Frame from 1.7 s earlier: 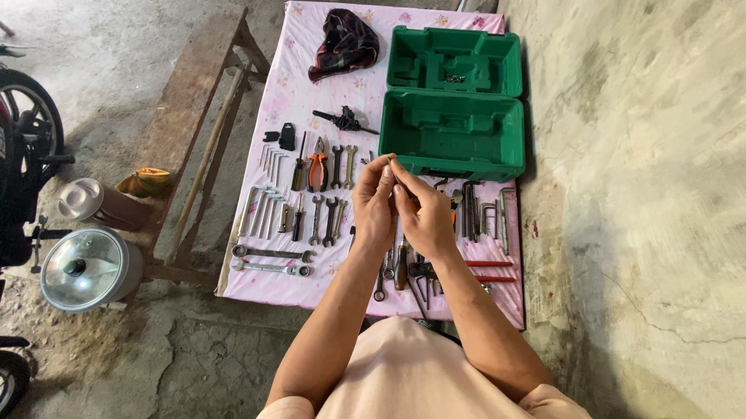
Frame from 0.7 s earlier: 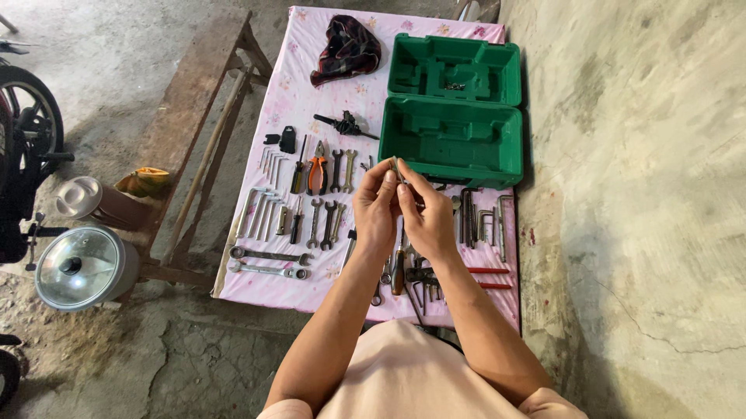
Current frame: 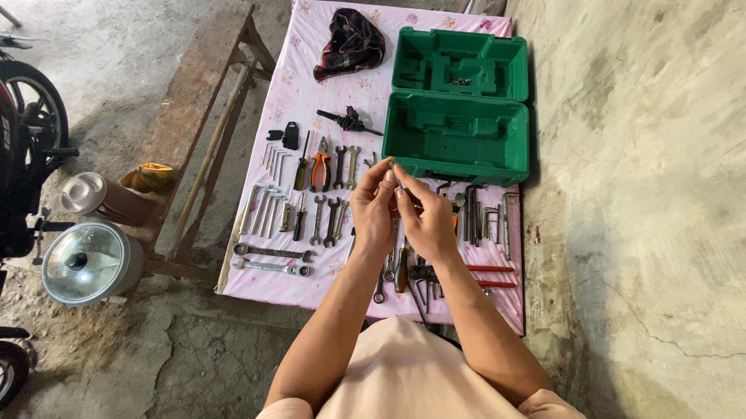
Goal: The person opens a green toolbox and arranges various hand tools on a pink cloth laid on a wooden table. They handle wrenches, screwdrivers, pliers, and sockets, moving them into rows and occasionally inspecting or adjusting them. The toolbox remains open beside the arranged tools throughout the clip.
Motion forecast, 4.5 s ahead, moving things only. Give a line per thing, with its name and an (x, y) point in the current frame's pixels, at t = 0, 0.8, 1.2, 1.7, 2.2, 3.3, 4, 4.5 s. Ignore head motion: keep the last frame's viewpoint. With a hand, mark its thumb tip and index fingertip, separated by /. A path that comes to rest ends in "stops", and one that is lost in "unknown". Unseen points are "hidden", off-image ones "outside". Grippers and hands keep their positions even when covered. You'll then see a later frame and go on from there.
yellow-handled screwdriver: (401, 180) (401, 184) (401, 185) (404, 184) (402, 189) (443, 234) (472, 251) (450, 242)
small red-handled screwdriver: hidden hidden hidden hidden hidden (394, 214) (384, 225) (383, 226)
left hand: (389, 175)/(391, 162) (393, 179)/(393, 167) (394, 181)/(394, 168) (396, 184)/(395, 172) (394, 183)/(391, 170) (392, 217)/(388, 206) (386, 226)/(383, 219) (382, 228)/(379, 221)
right hand: (400, 191)/(396, 166) (403, 195)/(400, 168) (403, 196)/(400, 171) (403, 192)/(401, 167) (402, 199)/(398, 172) (438, 224)/(443, 206) (470, 243)/(478, 233) (457, 236)/(458, 229)

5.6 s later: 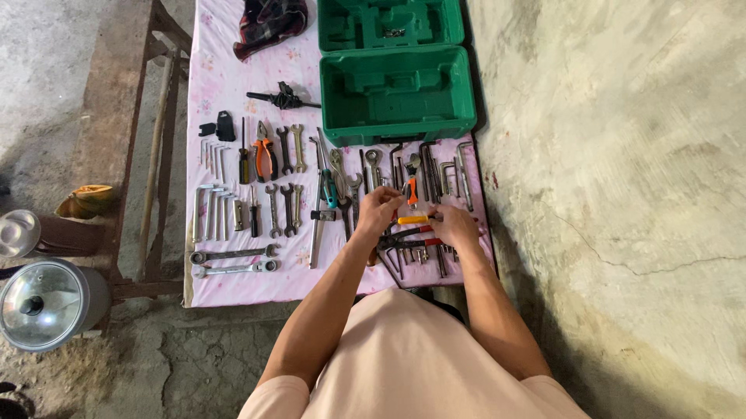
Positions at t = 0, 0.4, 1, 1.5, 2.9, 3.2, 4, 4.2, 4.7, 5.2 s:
small red-handled screwdriver: (400, 198) (416, 201) (427, 189) (423, 213) (425, 212) (426, 211) (426, 212) (427, 212) (427, 212) hidden
left hand: (401, 199)/(400, 197) (408, 195)/(406, 196) (417, 204)/(420, 213) (406, 219)/(408, 210) (401, 227)/(404, 214) (405, 227)/(406, 215) (402, 227)/(404, 215) (402, 226)/(403, 215) (401, 225)/(401, 213) (390, 206)/(384, 196)
right hand: (432, 223)/(433, 213) (427, 205)/(425, 195) (427, 196)/(427, 189) (427, 216)/(431, 209) (438, 212)/(438, 206) (438, 211)/(438, 206) (450, 211)/(447, 206) (450, 212)/(448, 207) (449, 211)/(448, 207) (429, 203)/(434, 194)

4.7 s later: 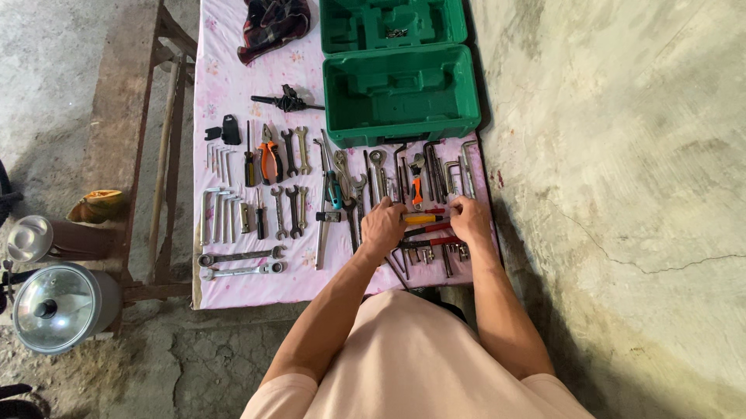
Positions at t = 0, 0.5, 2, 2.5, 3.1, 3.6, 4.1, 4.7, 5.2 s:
sliding T-handle socket wrench: (323, 220) (323, 220) (346, 201) (350, 177) (351, 171) (370, 177) (377, 182) (364, 193) (346, 207)
left hand: (406, 225)/(405, 212) (394, 205)/(388, 196) (318, 190)/(329, 183) (335, 180)/(348, 160) (332, 159)/(343, 153) (362, 169)/(370, 156) (281, 153)/(330, 134) (315, 161)/(331, 173) (274, 172)/(289, 182)
right hand: (454, 209)/(452, 205) (433, 202)/(438, 192) (369, 203)/(367, 205) (359, 211)/(367, 203) (367, 223)/(370, 223) (389, 208)/(385, 211) (396, 205)/(393, 200) (389, 210)/(392, 199) (412, 232)/(400, 209)

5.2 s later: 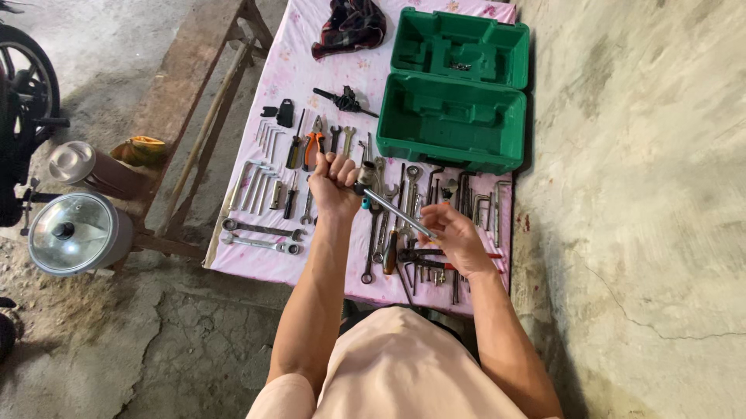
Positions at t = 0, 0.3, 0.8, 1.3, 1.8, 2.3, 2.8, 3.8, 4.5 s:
sliding T-handle socket wrench: (375, 199) (376, 197) (357, 179) (364, 161) (372, 161) (370, 160) (378, 148) (337, 183) (318, 190)
long brown-handled screwdriver: (395, 228) (395, 228) (395, 228) (395, 228) (395, 228) (395, 228) (395, 228) (395, 228) (377, 207)
left hand: (316, 151)/(328, 163) (321, 150)/(331, 158) (313, 135)/(331, 140) (375, 143)/(383, 157) (393, 156)/(415, 161) (390, 157)/(419, 150) (394, 151)/(423, 152) (343, 167)/(350, 170) (329, 172)/(337, 180)
right hand: (431, 239)/(424, 215) (437, 237)/(422, 216) (401, 229)/(395, 214) (410, 197)/(409, 193) (418, 180)/(420, 192) (411, 179)/(414, 186) (406, 176)/(417, 170) (393, 193)/(400, 205) (384, 234)/(401, 235)

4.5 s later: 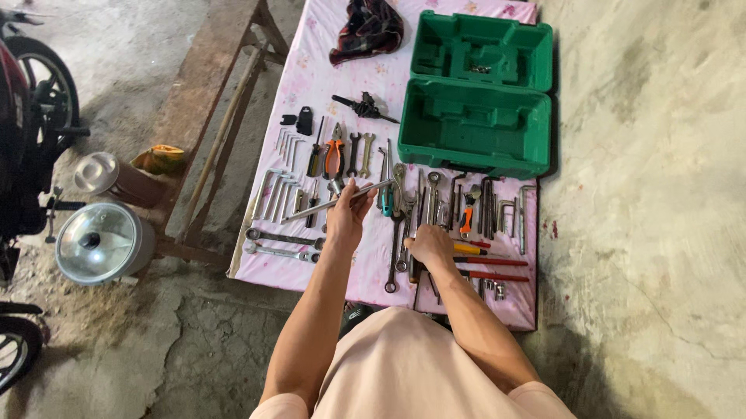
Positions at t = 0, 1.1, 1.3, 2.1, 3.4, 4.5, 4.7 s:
sliding T-handle socket wrench: (338, 201) (365, 190) (361, 192) (370, 192) (371, 194) (366, 189) (369, 181)
long brown-handled screwdriver: (417, 233) (544, 250) hidden (548, 296) hidden (551, 212) hidden
left hand: (349, 183)/(356, 191) (380, 173)/(386, 172) (374, 174)/(387, 170) (382, 179)/(395, 177) (381, 177)/(388, 173) (380, 174)/(391, 179) (387, 167)/(399, 173)
right hand: (405, 243)/(421, 242) (428, 195)/(433, 186) (433, 198)/(439, 182) (431, 209)/(435, 186) (435, 198)/(441, 182) (446, 179)/(441, 180) (447, 173)/(442, 178)

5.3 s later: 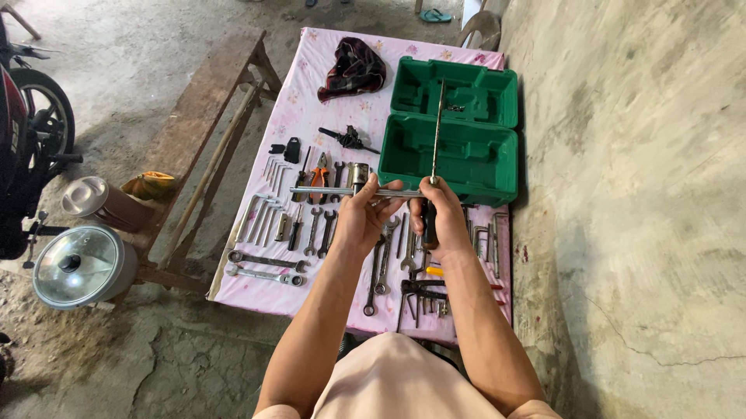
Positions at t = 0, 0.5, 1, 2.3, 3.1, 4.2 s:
sliding T-handle socket wrench: (357, 192) (364, 193) (358, 181) (382, 191) (378, 190) (379, 198)
long brown-handled screwdriver: (435, 169) (440, 164) (411, 197) (387, 159) (390, 160) (386, 177)
left hand: (370, 176)/(384, 184) (375, 179)/(388, 183) (348, 161)/(367, 162) (388, 177)/(393, 189) (383, 182)/(384, 189) (385, 190)/(383, 193)
right hand: (426, 183)/(423, 189) (429, 185)/(429, 191) (402, 224)/(406, 229) (406, 197)/(411, 181) (410, 197)/(414, 180) (398, 207)/(401, 191)

